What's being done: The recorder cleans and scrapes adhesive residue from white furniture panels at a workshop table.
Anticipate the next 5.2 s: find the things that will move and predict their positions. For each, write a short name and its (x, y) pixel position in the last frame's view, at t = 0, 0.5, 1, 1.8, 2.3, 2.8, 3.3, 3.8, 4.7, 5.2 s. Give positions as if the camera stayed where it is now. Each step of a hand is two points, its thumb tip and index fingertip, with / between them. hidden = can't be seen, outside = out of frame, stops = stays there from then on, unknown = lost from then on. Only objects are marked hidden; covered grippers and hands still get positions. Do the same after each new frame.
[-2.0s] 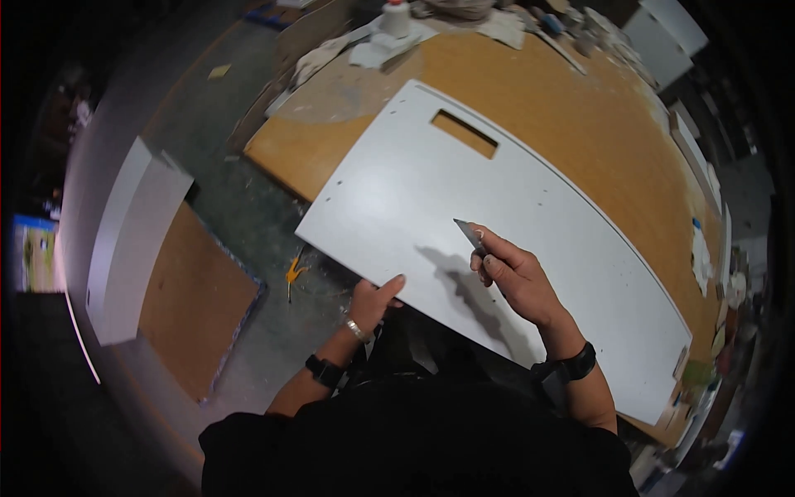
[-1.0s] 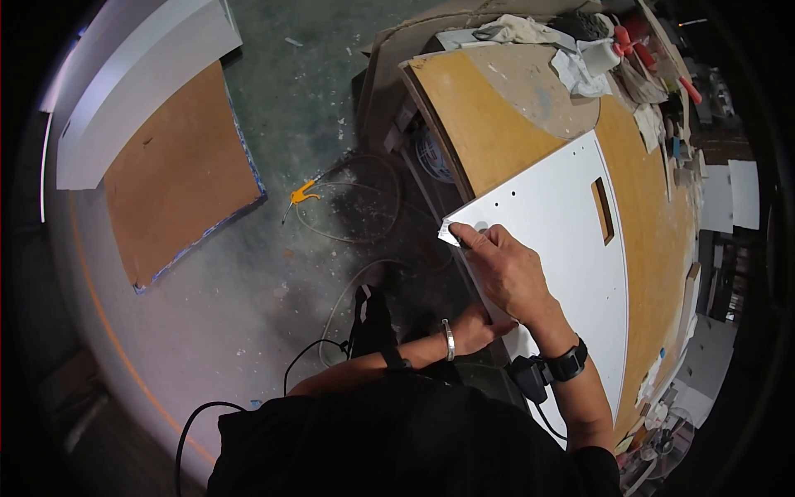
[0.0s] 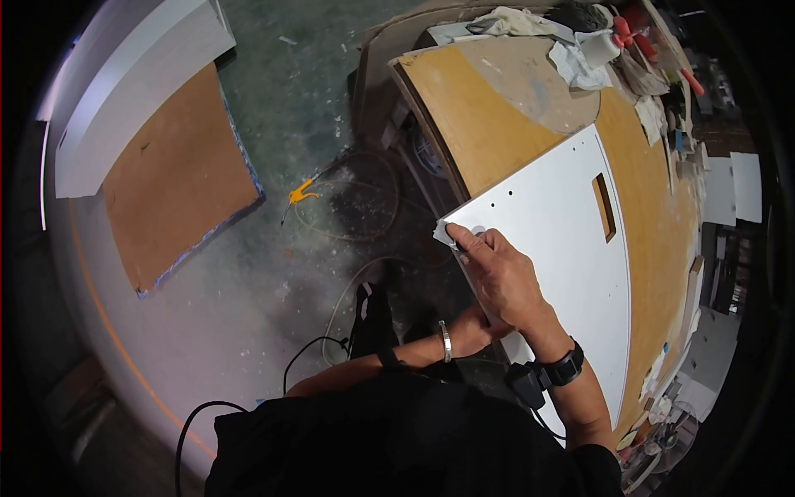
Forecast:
metal scraper blade: (445, 234) (432, 246) (407, 276) (612, 180) (601, 135) (598, 128) (600, 119) (598, 121) (602, 123) (594, 125)
left hand: (511, 327)/(516, 309) (511, 324)/(516, 312) (509, 329)/(508, 303) (432, 216)/(407, 232) (419, 246)/(409, 253) (409, 259)/(391, 259) (414, 258)/(391, 259) stops
right hand: (467, 261)/(450, 232) (462, 268)/(442, 236) (427, 305)/(405, 260) (606, 197)/(596, 179) (599, 156)/(596, 138) (600, 152)/(594, 133) (599, 147)/(598, 125) (599, 150)/(596, 127) (600, 141)/(598, 125) (591, 151)/(587, 132)

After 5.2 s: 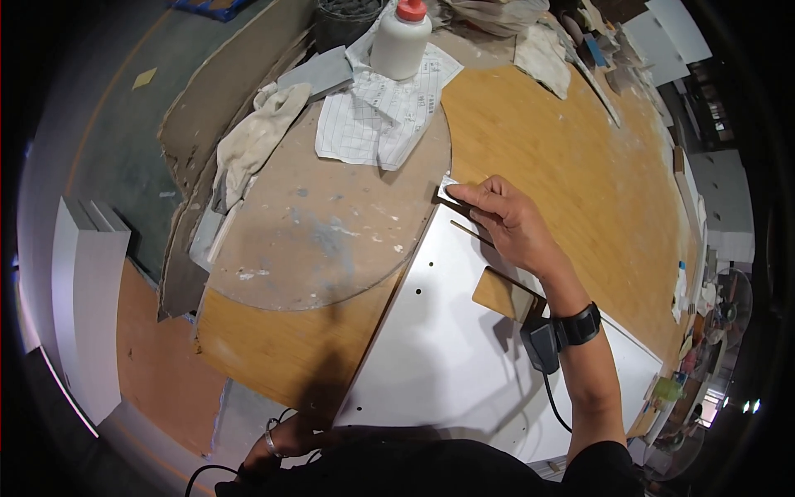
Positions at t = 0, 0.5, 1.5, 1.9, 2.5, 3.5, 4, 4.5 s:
long white panel with rectangular cutout: (497, 375) (501, 374) (494, 368) (507, 367) (568, 392) (578, 367) (574, 386) (540, 399)
metal scraper blade: (451, 191) (506, 184) (496, 89) (587, 264) (617, 449) (655, 425) stops
left hand: (339, 435)/(328, 437) (339, 437)/(333, 434) (329, 431)/(337, 432) (325, 419)/(323, 429) (465, 458)/(478, 448) (524, 425)/(516, 422) (520, 440)/(511, 436) (464, 458)/(462, 454)
right hand: (471, 215)/(450, 197) (496, 198)/(488, 201) (474, 82)/(446, 66) (576, 262)/(559, 253) (601, 433)/(599, 426) (631, 417)/(637, 415) (634, 373)/(639, 365) (603, 374)/(610, 361)

